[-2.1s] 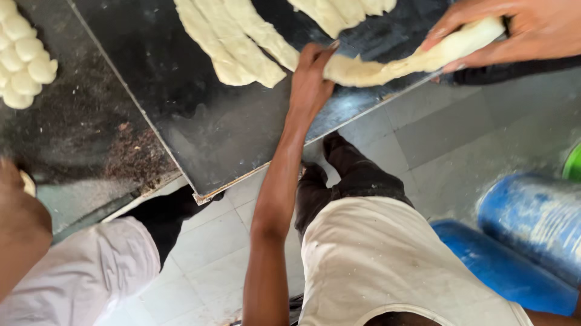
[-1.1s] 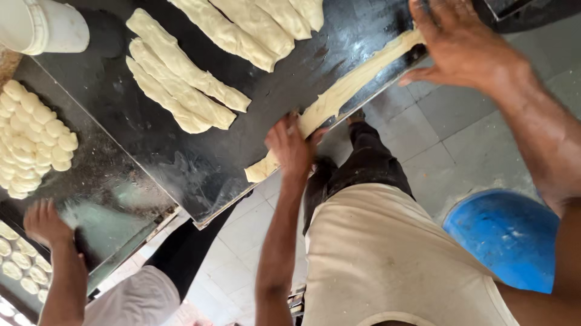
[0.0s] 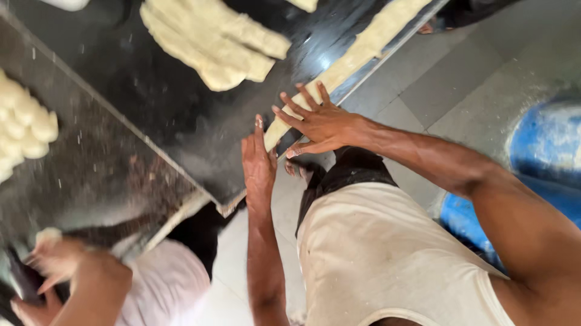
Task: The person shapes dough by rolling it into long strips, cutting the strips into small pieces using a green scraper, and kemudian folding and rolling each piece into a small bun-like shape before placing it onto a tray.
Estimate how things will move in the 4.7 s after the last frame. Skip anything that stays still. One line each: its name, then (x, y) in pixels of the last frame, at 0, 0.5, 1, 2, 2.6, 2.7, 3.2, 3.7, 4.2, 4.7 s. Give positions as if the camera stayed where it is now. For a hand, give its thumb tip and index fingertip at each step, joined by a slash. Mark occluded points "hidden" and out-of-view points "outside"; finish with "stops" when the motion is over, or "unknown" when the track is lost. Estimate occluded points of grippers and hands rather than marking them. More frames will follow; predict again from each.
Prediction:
green-handled dough scraper: hidden hidden (313, 34) (299, 53) outside outside outside outside stops
long dough strip: (345, 68) (328, 80) (328, 80) (328, 80) hidden hidden hidden hidden hidden hidden
small dough piece: hidden hidden hidden (223, 180) (266, 150) (276, 144) (280, 148) (306, 120) (388, 43) (297, 85)
left hand: (273, 142)/(252, 112) (267, 199)/(224, 181) (258, 175)/(217, 157) (223, 188)/(215, 173) (274, 154)/(261, 140) (285, 146)/(267, 137) (285, 155)/(272, 143) (308, 124)/(296, 107) (394, 61)/(386, 44) (302, 93)/(286, 70)
right hand: (291, 160)/(276, 111) (253, 158)/(226, 133) (251, 73)/(238, 50) (282, 80)/(276, 63) outside outside outside outside (409, 37)/(412, 30) outside

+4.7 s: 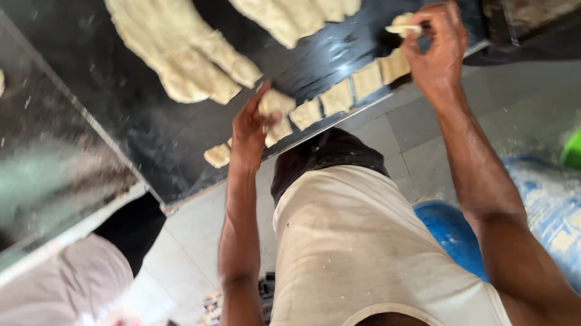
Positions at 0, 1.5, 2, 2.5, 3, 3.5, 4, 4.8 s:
small dough piece: (275, 103) (304, 104) (356, 83) hidden hidden hidden hidden hidden
small dough piece: (367, 80) (367, 80) (367, 80) (367, 80) (353, 72) (319, 27) (382, 28) (308, 82)
small dough piece: (395, 65) (395, 65) (395, 65) (395, 65) (395, 65) (355, 22) outside outside
small round dough scrap: (404, 25) (283, 52) stops
left hand: (278, 113)/(269, 85) (303, 116)/(302, 94) (335, 92)/(353, 71) (294, 24)/(303, 2) (349, 101)/(349, 82) (303, 51)/(308, 33) (375, 39)/(377, 20) (314, 97)/(314, 70)
right hand: (405, 32)/(409, 23) (312, 105)/(307, 93) (342, 101)/(346, 80) unknown

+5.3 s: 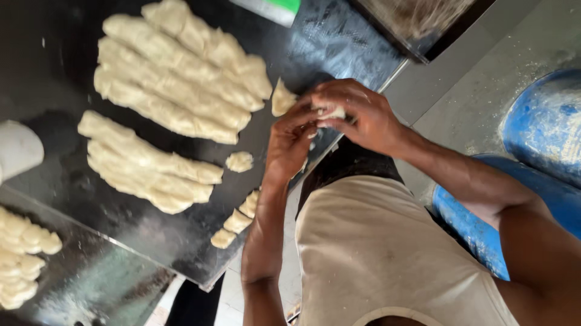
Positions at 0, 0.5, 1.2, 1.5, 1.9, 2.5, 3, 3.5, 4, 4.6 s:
small dough piece: (285, 184) (285, 184) (285, 184) (285, 184) hidden hidden hidden hidden (282, 153) (285, 160)
small dough piece: hidden (297, 157) (328, 63) (335, 91) (306, 162) (306, 151) (321, 112) outside hidden hidden
left hand: (318, 124)/(327, 107) (311, 177)/(304, 167) (326, 61)/(313, 46) (331, 84)/(328, 72) (313, 128)/(314, 114) (303, 135)/(300, 117) (314, 112)/(316, 96) (288, 100)/(287, 74) (283, 165)/(285, 157) (294, 135)/(287, 119)
right hand: (322, 121)/(318, 98) outside (339, 102)/(329, 97) (380, 88)/(374, 80) (323, 150)/(314, 138) (319, 138)/(308, 132) (327, 123)/(317, 102) (416, 3)/outside (361, 12)/(364, 11) (312, 132)/(308, 129)

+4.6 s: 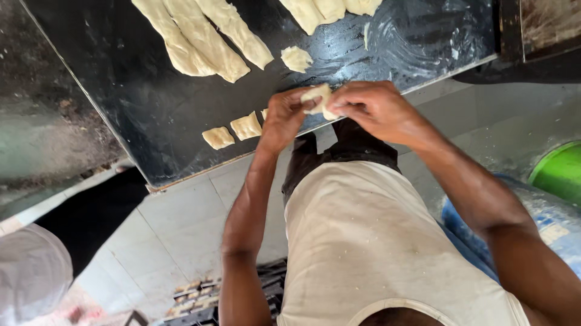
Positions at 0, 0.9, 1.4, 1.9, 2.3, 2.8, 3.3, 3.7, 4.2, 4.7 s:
small dough piece: (278, 119) (278, 119) (278, 119) (260, 125) (247, 95) (262, 102) (268, 116) (282, 106) (317, 95) (404, 39)
small dough piece: (318, 100) (344, 103) (463, 25) hidden hidden hidden hidden hidden hidden hidden
left hand: (316, 102)/(316, 85) (331, 114)/(334, 93) (370, 79)/(387, 63) (256, 150)/(252, 141) (243, 113)/(242, 99) (270, 105)/(274, 96) (274, 113)/(282, 92) (279, 119)/(278, 96) (311, 112)/(312, 103) (362, 71)/(379, 52)
right hand: (342, 101)/(340, 96) (343, 107)/(339, 96) (419, 60)/(412, 51) outside (270, 74)/(267, 60) (282, 99)/(279, 74) (284, 125)/(281, 111) (290, 117)/(284, 105) (317, 103)/(319, 82) (380, 68)/(383, 52)

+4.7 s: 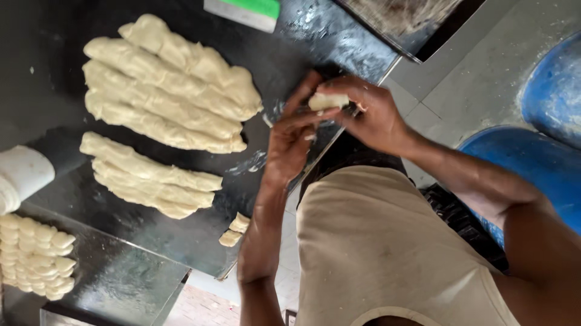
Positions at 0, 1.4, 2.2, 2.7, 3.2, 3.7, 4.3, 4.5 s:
small dough piece: (230, 238) (230, 238) (230, 238) (230, 238) (230, 238) (202, 243) (173, 248) (180, 224)
small dough piece: (240, 223) (243, 199) (254, 201) (261, 196) (271, 148) (393, 24) hidden hidden
left hand: (315, 124)/(319, 105) (246, 195)/(237, 179) (259, 189)/(258, 166) (259, 167)/(252, 154) (274, 148)/(280, 132) (188, 177)/(185, 167) (179, 240)/(172, 238) (188, 237)/(184, 214)
right hand: (330, 110)/(324, 97) (238, 115)/(223, 107) (276, 192)/(266, 188) (297, 217)/(282, 221) (284, 171)/(271, 158) (400, 43)/(406, 5) (241, 86)/(229, 81) (228, 73)/(217, 68)

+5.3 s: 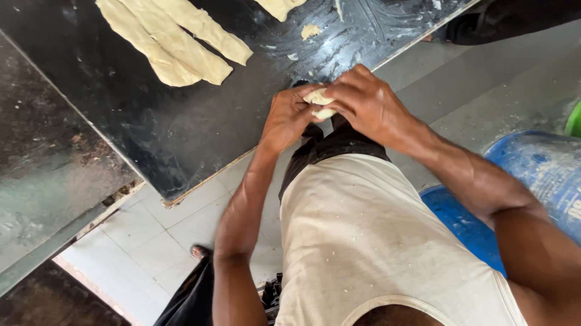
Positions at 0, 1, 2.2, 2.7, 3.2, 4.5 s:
long dough strip: hidden hidden outside outside outside (307, 51)
small dough piece: (320, 102) (294, 13) outside hidden hidden hidden
left hand: (324, 110)/(327, 81) (305, 33)/(292, 23) (357, 34)/(372, 11) (256, 131)/(253, 126) (265, 153)/(258, 142) (256, 113)/(244, 113)
right hand: (331, 110)/(326, 95) (323, 65)/(311, 55) outside outside outside (382, 40)/(379, 8)

